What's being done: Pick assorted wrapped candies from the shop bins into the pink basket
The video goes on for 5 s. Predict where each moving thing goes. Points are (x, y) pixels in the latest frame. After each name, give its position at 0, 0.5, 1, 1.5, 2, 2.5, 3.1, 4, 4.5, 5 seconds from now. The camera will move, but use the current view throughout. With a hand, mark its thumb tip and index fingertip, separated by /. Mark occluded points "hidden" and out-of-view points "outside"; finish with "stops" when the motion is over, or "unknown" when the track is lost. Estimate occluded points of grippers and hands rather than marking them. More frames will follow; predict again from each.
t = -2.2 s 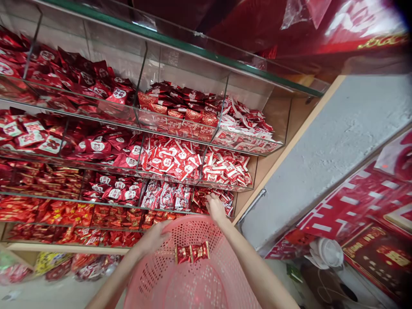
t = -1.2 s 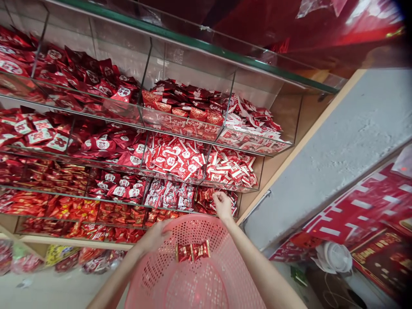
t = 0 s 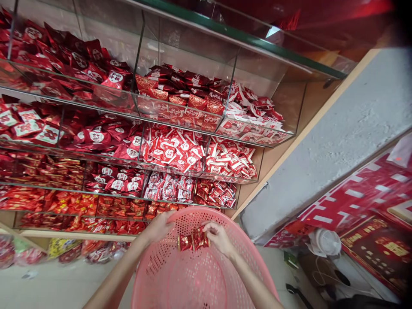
pink perforated plastic basket: (203, 264) (203, 263) (204, 265) (201, 260) (192, 255) (195, 263) (201, 265) (203, 266) (200, 264) (200, 260)
red and gold wrapped candy: (199, 236) (201, 233) (188, 236) (189, 238) (189, 238) (189, 238) (189, 238) hidden hidden hidden
red and gold wrapped candy: hidden hidden hidden hidden hidden (211, 194) (206, 220) (192, 232) (203, 236) (203, 236)
right hand: (209, 234)/(204, 233) (209, 230)/(202, 227) (188, 249)/(182, 242) (205, 209)/(202, 205) (202, 193)/(202, 194) (216, 190)/(214, 192) (217, 215)/(215, 220) (197, 235)/(192, 234) (195, 203)/(201, 197) (206, 191)/(203, 194)

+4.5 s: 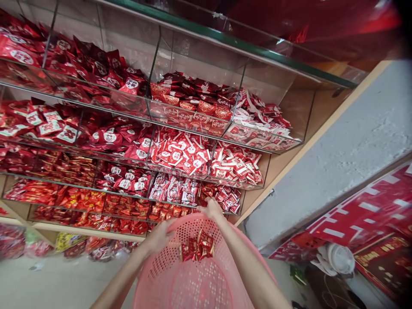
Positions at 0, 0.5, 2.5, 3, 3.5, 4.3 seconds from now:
pink perforated plastic basket: (202, 268) (202, 264) (220, 278) (211, 272) (204, 268) (204, 267)
red and gold wrapped candy: hidden (207, 199) (198, 248) (195, 242) stops
red and gold wrapped candy: hidden hidden hidden hidden (205, 201) (205, 219)
left hand: (177, 233)/(184, 221) (177, 231)/(184, 222) (192, 230)/(198, 219) (185, 231)/(191, 221) (181, 230)/(189, 223) (180, 229)/(186, 219)
right hand: (199, 206)/(205, 200) (210, 195)/(207, 198) (196, 249)/(196, 247) (213, 210)/(211, 210) (209, 201)/(207, 205) (213, 220)/(210, 221)

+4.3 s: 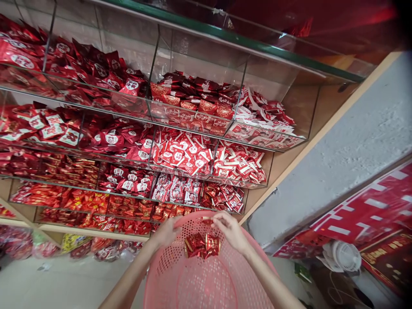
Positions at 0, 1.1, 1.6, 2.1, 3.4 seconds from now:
pink perforated plastic basket: (209, 267) (213, 274) (214, 276) (206, 271) (197, 264)
red and gold wrapped candy: (209, 220) (213, 243) (209, 241) (204, 240) (204, 240)
left hand: (183, 230)/(189, 219) (179, 235)/(187, 224) (178, 236)/(186, 224) (176, 234)/(182, 223) (172, 234)/(178, 222)
right hand: (216, 220)/(213, 221) (224, 240)/(222, 242) (201, 246)/(200, 246) (225, 208)/(225, 204) (233, 187)/(232, 185)

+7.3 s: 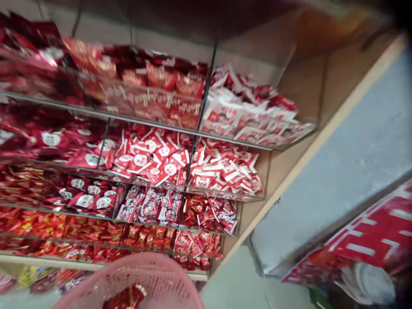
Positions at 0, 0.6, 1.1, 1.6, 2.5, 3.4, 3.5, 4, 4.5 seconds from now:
pink perforated plastic basket: hidden outside (187, 298) (191, 302) outside outside outside stops

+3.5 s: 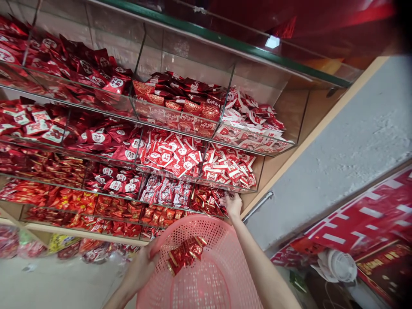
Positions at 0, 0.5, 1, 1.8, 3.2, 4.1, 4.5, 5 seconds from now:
pink perforated plastic basket: (201, 268) (201, 270) (201, 269) (201, 268) (203, 271) (191, 277) (197, 279) (196, 273)
red and gold wrapped candy: hidden hidden hidden (224, 204) (215, 211) (205, 263) (174, 278) (179, 274)
left hand: (161, 254)/(167, 239) (162, 253)/(169, 239) (161, 254)/(168, 240) (162, 253)/(169, 237) (164, 251)/(172, 236) (168, 231)/(176, 220) (172, 233)/(180, 223) (170, 229)/(178, 221)
right hand: (225, 194)/(228, 191) (227, 199)/(226, 198) (227, 215)/(220, 206) (229, 203)/(226, 198) (222, 211)/(219, 211) (208, 262)/(213, 262) (182, 277)/(179, 275) (191, 277)/(182, 281)

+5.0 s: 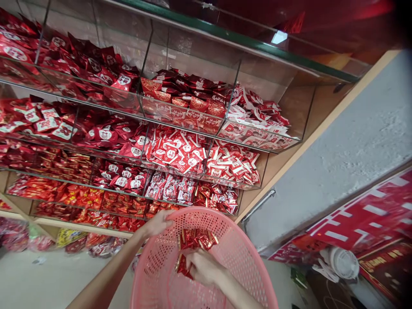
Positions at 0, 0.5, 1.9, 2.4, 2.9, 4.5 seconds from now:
pink perforated plastic basket: (201, 264) (201, 258) (192, 250) (192, 251) (199, 257) (199, 250)
red and gold wrapped candy: (184, 265) (188, 256) stops
red and gold wrapped candy: hidden hidden hidden (201, 190) (204, 220) (204, 250)
right hand: (195, 268)/(187, 272) (198, 273)/(195, 278) (202, 184)/(208, 185) (204, 183)/(204, 188) (211, 216)/(208, 230) (198, 190)/(202, 190)

